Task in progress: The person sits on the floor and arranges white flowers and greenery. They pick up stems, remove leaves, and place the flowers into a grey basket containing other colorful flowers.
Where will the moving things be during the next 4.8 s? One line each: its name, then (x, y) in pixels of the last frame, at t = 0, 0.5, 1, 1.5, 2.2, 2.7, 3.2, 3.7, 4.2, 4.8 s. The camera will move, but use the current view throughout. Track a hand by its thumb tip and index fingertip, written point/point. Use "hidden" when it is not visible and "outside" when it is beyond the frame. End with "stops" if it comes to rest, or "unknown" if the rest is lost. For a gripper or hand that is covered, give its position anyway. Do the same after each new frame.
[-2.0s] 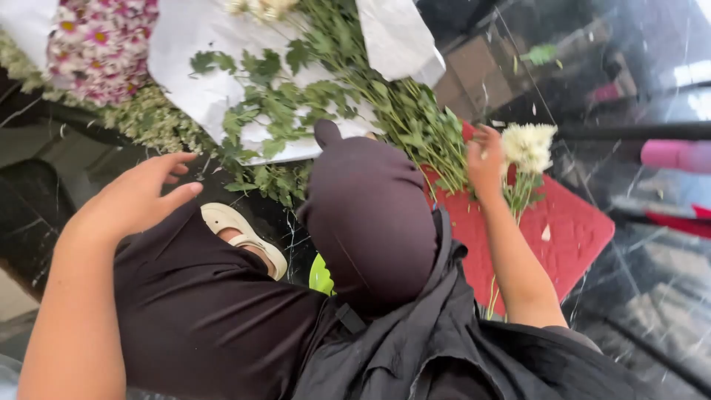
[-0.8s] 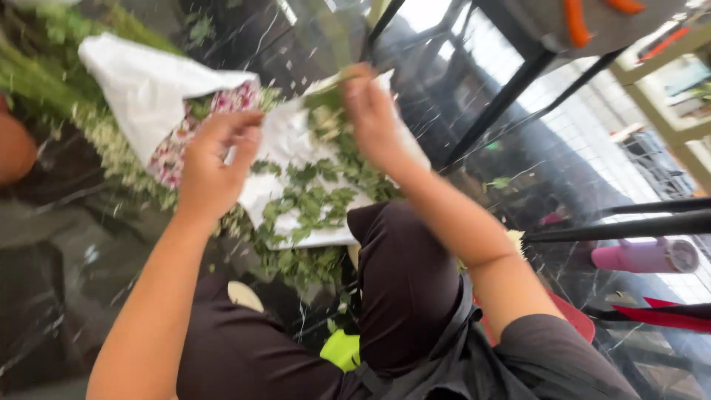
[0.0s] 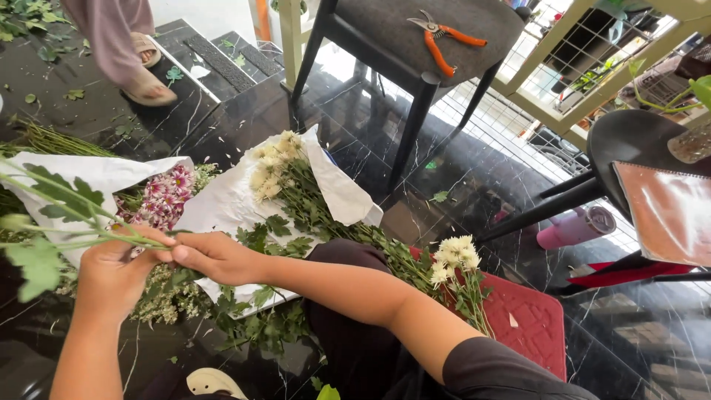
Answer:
white chrysanthemum stem: (106, 226) (93, 229) (100, 218) (52, 254) (65, 244) (32, 266) (1, 281) (130, 192) (231, 178) (245, 182)
left hand: (171, 247)/(172, 248) (138, 245)/(136, 248) (173, 241)/(177, 235) (27, 243)/(14, 260) (78, 235)/(66, 233) outside outside (220, 248)/(215, 244) (242, 262)/(238, 258) (252, 259)/(246, 256)
right hand: (175, 254)/(179, 269) (166, 259)/(163, 275) (177, 250)/(155, 248) (170, 270)/(180, 283) (189, 257)/(197, 268) (211, 258)/(224, 265) (250, 250)/(244, 238) (203, 242)/(189, 210) (219, 217)/(214, 205) (230, 209)/(235, 206)

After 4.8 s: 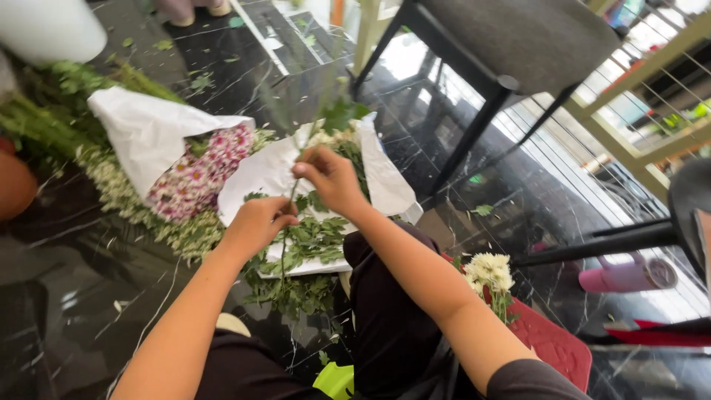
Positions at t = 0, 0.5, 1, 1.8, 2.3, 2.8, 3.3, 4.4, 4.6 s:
white chrysanthemum stem: (309, 144) (397, 104) (610, 287) (500, 325) hidden hidden hidden hidden hidden
white chrysanthemum stem: hidden hidden hidden hidden hidden hidden (371, 191) (389, 178) (385, 172)
left hand: (298, 220)/(292, 216) (270, 214)/(272, 193) (224, 230)/(225, 217) (234, 261)/(226, 245) (241, 243)/(231, 229) (252, 236)/(247, 224) (255, 232)/(250, 216) (244, 251)/(234, 234) (246, 249)/(239, 231)
right hand: (293, 165)/(297, 163) (380, 123)/(380, 124) (658, 311)/(647, 297) (500, 325)/(518, 321) (355, 255)/(362, 244) (358, 220)/(353, 226) (381, 190)/(374, 198) (379, 168)/(386, 181) (376, 156)/(377, 168)

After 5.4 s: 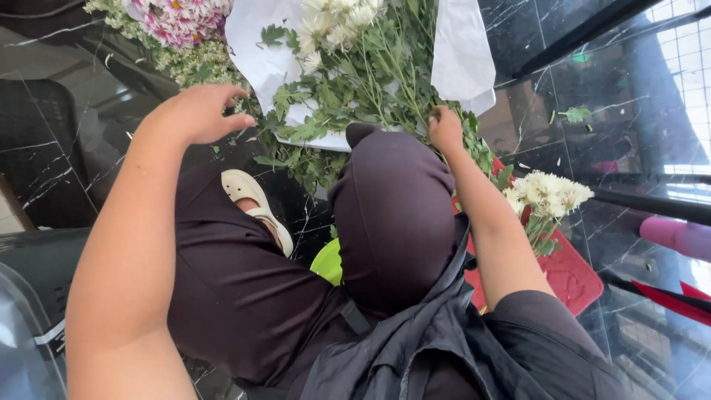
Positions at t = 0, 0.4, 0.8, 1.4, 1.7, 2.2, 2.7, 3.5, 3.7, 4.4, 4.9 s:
white chrysanthemum stem: (420, 94) (420, 72) (457, 65) (504, 80) (332, 36) outside outside outside outside outside outside
left hand: (248, 119)/(244, 96) (244, 107)/(238, 88) (258, 109)/(252, 84) (259, 90)/(259, 66) (277, 68)/(291, 41) (166, 38)/(149, 7) (178, 24)/(170, 34) (163, 13)/(165, 8) (105, 4)/(120, 3) outside outside
right hand: (428, 120)/(430, 112) (433, 103)/(437, 101) (461, 93)/(460, 93) (504, 84)/(499, 74) (364, 65)/(358, 53) (150, 65)/outside (175, 18)/(170, 9) (200, 10)/outside (235, 43)/outside (217, 61)/(235, 75) (280, 74)/(287, 77)

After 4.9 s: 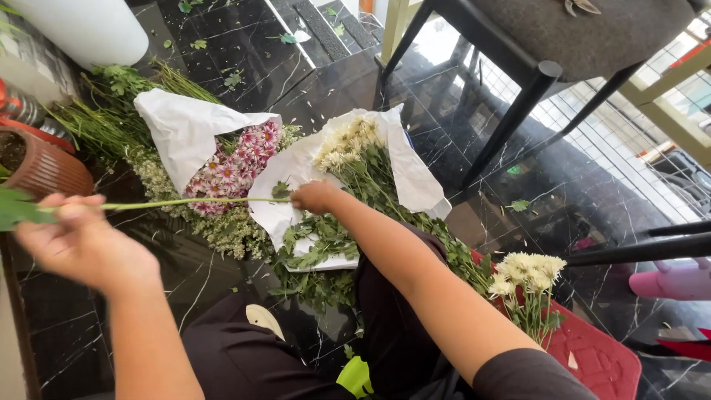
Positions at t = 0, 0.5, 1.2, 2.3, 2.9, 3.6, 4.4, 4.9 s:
white chrysanthemum stem: (100, 207) (164, 176) (261, 152) (270, 146) (273, 145) (269, 149) (482, 170) (654, 246)
left hand: (59, 209)/(52, 212) (217, 191)/(202, 194) (274, 181)/(272, 178) (283, 190)/(284, 190) (273, 184)/(279, 186) (275, 185)/(266, 184) (278, 180)/(275, 180) (243, 195)/(245, 177)
right hand: (295, 208)/(300, 210) (269, 176)/(263, 159) (275, 161)/(272, 162) (276, 152)/(273, 152) (271, 155)/(269, 154) (259, 175)/(253, 164) (395, 161)/(388, 162) (639, 257)/(641, 251)

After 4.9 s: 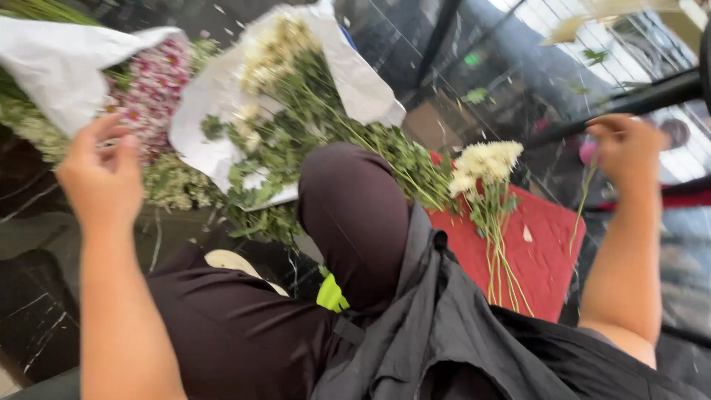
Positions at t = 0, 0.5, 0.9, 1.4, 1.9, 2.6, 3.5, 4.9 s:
white chrysanthemum stem: (605, 111) (503, 219) hidden hidden hidden hidden hidden hidden
white chrysanthemum stem: hidden hidden hidden hidden (319, 134) (326, 93) outside (142, 194)
right hand: (589, 127)/(592, 119) (499, 227)/(511, 226) (379, 147)/(373, 143) (333, 167)/(339, 149) (337, 144)/(338, 135) (336, 100)/(342, 103) (64, 135)/(10, 109) unknown

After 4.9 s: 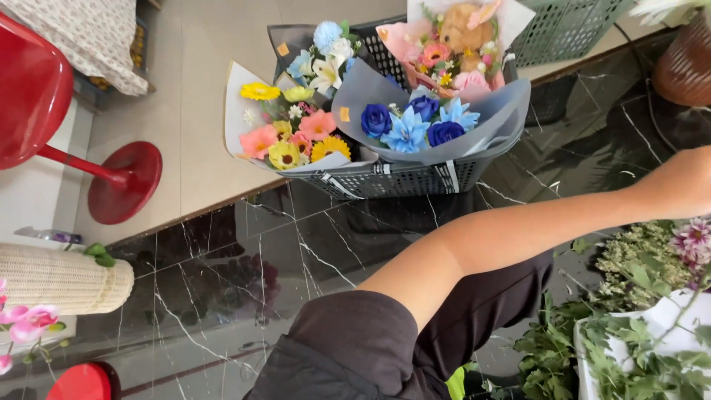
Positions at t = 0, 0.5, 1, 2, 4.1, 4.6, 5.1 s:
white chrysanthemum stem: (691, 283) outside outside outside (678, 10) (666, 80) outside
left hand: outside outside outside outside outside (697, 110)/(699, 106) outside

